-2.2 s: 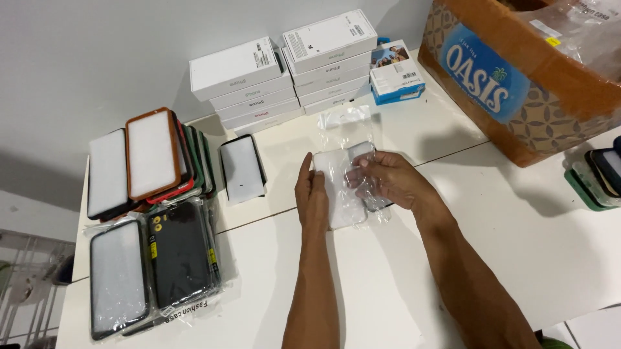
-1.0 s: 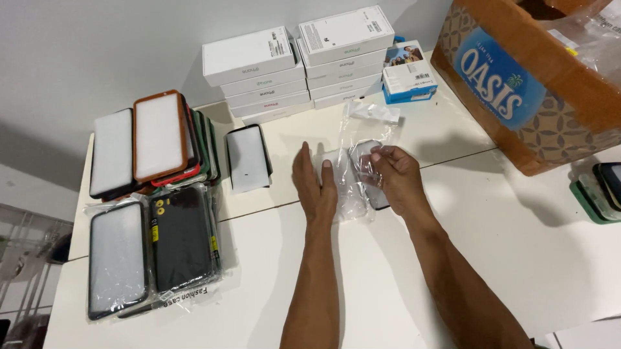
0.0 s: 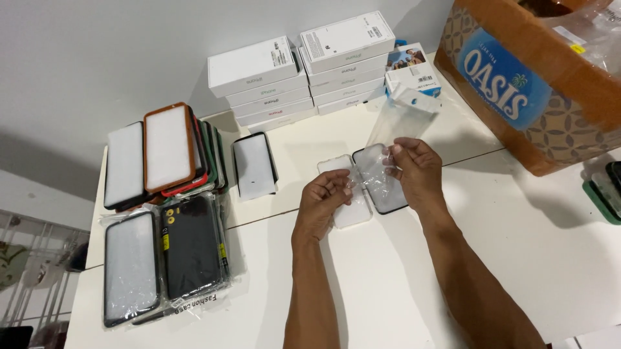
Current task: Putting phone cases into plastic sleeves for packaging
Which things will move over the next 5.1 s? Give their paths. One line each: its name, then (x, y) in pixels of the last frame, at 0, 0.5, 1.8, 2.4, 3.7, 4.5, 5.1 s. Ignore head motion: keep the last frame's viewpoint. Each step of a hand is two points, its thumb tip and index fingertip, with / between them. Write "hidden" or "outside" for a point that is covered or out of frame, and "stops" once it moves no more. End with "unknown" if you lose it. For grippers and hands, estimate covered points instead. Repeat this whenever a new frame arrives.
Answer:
clear plastic sleeve: (386, 143) (307, 147) (284, 150) (306, 151) (354, 202) (347, 192) (347, 180)
left hand: (351, 192)/(347, 173) (337, 168)/(330, 172) (318, 166)/(311, 171) (326, 168)/(317, 171) (318, 195)/(311, 187) (327, 200)/(310, 178) (331, 197)/(311, 171)
right hand: (396, 146)/(395, 141) (387, 152)/(380, 151) (345, 184)/(345, 173) (336, 203)/(335, 210) (356, 185)/(366, 163) (358, 175)/(361, 166) (363, 169)/(367, 159)

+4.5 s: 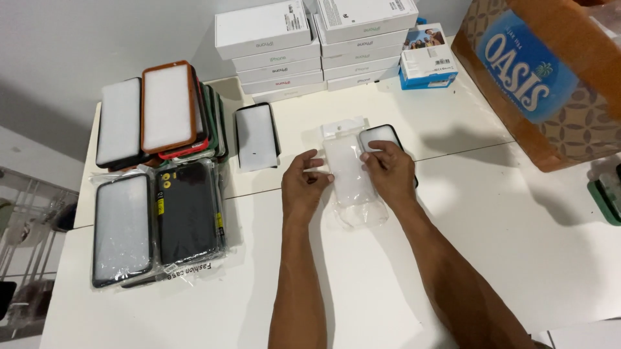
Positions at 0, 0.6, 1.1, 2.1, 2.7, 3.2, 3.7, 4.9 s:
clear plastic sleeve: (352, 173) (354, 160) (413, 148) (408, 135) (339, 158) (315, 154) (307, 152) (290, 150)
clear phone case with white foam and yellow insert: (349, 172) (349, 172) (349, 172) (349, 172) (349, 172) (351, 169) (357, 162) (359, 161)
black-rimmed phone case: (387, 157) (387, 157) (387, 157) (387, 157) (386, 158) (415, 152) stops
left hand: (332, 178)/(316, 155) (337, 176)/(318, 147) (341, 172)/(326, 152) (339, 160)/(330, 151) (337, 166)/(330, 139) (312, 162)/(295, 139) (303, 158)/(287, 138) (317, 152)/(314, 142)
right hand: (365, 156)/(369, 147) (372, 150)/(376, 140) (433, 134)/(437, 125) (429, 133)/(435, 119) (380, 147)/(375, 144) (353, 179)/(366, 161) (356, 171)/(366, 153) (352, 164)/(348, 154)

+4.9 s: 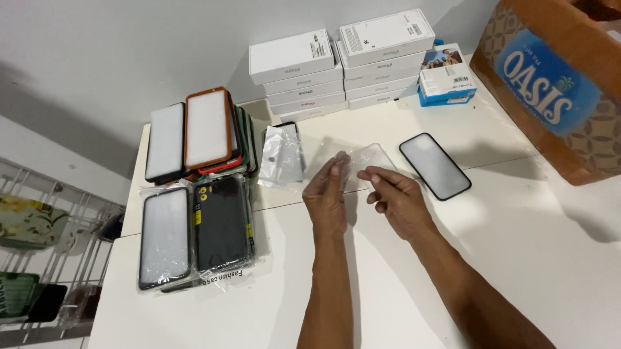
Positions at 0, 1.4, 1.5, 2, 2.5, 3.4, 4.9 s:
clear plastic sleeve: (312, 165) (313, 166) (310, 166) (306, 167) (306, 168) (311, 160) (353, 176)
clear phone case with white foam and yellow insert: (378, 173) (378, 173) (378, 173) (383, 175) (398, 169) (387, 197) (360, 182)
left hand: (339, 166)/(336, 156) (318, 167)/(322, 159) (315, 167)/(318, 158) (309, 166)/(312, 159) (308, 167)/(311, 161) (323, 164)/(327, 158) (358, 175)/(356, 171)
right hand: (371, 177)/(368, 167) (373, 196)/(362, 171) (386, 176)/(383, 165) (373, 196)/(401, 163) (415, 172)/(414, 155) (403, 188)/(394, 175) (390, 213)/(376, 174)

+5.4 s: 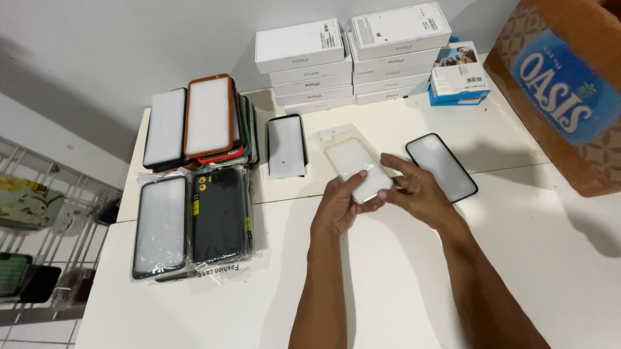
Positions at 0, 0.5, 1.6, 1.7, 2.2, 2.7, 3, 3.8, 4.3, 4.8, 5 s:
clear plastic sleeve: (353, 164) (358, 152) (360, 147) (361, 146) (362, 148) (354, 148) (358, 149) (354, 153) (352, 152) (353, 155) (353, 157)
clear phone case with white foam and yellow insert: (358, 170) (358, 155) (362, 150) (363, 149) (364, 151) (356, 151) (359, 152) (355, 157) (352, 156) (353, 159) (353, 161)
left hand: (370, 169)/(373, 174) (363, 187)/(356, 180) (350, 187)/(350, 181) (352, 186)/(351, 180) (351, 188)/(341, 173) (356, 187)/(339, 174) (348, 186)/(345, 177) (344, 191)/(351, 182) (342, 185)/(347, 180) (347, 186)/(350, 185) (347, 187)/(349, 186)
right hand: (378, 196)/(381, 158) (381, 184)/(379, 169) (389, 181)/(387, 175) (385, 180)/(388, 174) (380, 182)/(388, 164) (380, 181)/(377, 170) (382, 174)/(379, 170) (388, 179)/(380, 170) (382, 179)/(376, 179) (380, 185)/(378, 185) (378, 184)/(375, 183)

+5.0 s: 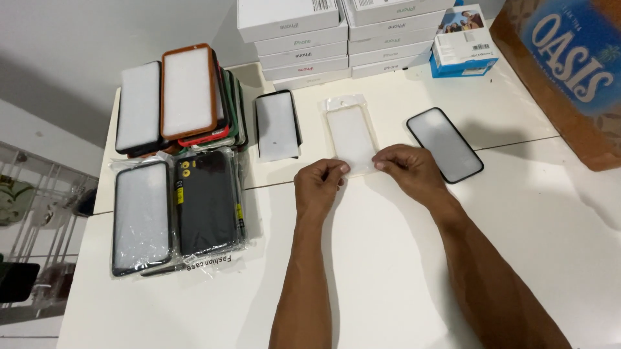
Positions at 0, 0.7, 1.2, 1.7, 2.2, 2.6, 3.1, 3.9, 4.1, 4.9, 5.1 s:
clear plastic sleeve: (350, 135) (350, 134) (349, 131) (352, 133) (351, 135) (349, 133) (348, 135) (346, 130) (347, 123) (353, 114) (355, 112)
clear phone case with white foam and yellow insert: (351, 139) (351, 138) (350, 135) (353, 135) (352, 139) (350, 137) (349, 138) (347, 134) (347, 129) (353, 121) (354, 118)
left hand: (344, 167)/(346, 166) (336, 162)/(339, 161) (343, 163)/(341, 161) (342, 162)/(338, 163) (345, 165)/(344, 165) (344, 167)/(333, 152) (342, 167)/(324, 151) (341, 165)/(336, 171) (342, 163)/(336, 170) (338, 154)/(338, 150) (338, 147)/(337, 148)
right hand: (378, 163)/(374, 162) (379, 163)/(375, 149) (377, 158)/(375, 157) (372, 160)/(372, 160) (377, 164)/(375, 159) (378, 157)/(378, 158) (379, 157)/(387, 157) (378, 157)/(379, 154) (376, 157)/(379, 153) (377, 153)/(379, 144) (376, 154)/(379, 144)

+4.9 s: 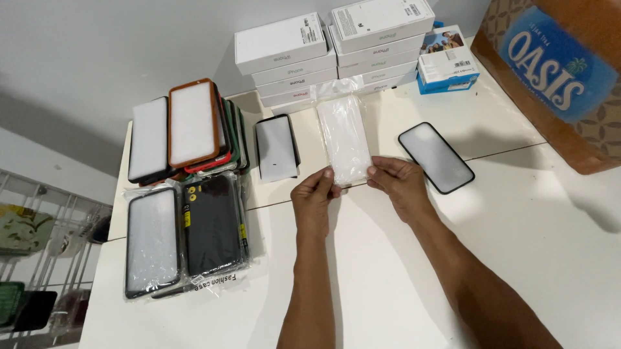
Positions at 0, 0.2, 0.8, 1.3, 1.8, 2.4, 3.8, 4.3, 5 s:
clear plastic sleeve: (343, 133) (345, 131) (334, 134) (341, 137) (332, 136) (340, 139) (364, 157) (360, 162) (361, 173)
clear phone case with white foam and yellow insert: (344, 140) (345, 137) (335, 141) (342, 143) (333, 142) (341, 146) (370, 154) (366, 160) (366, 172)
left hand: (332, 171)/(332, 167) (330, 165)/(331, 165) (331, 162)/(344, 173) (332, 163)/(348, 177) (320, 164)/(339, 174) (328, 164)/(350, 175) (343, 183)/(333, 161) (332, 177)/(313, 161) (317, 171)/(317, 171)
right hand: (369, 169)/(371, 160) (368, 169)/(371, 159) (363, 175)/(362, 163) (359, 164)/(348, 177) (388, 150)/(370, 155) (365, 170)/(357, 173) (405, 141)/(398, 145) (398, 146)/(396, 140) (394, 149)/(390, 152)

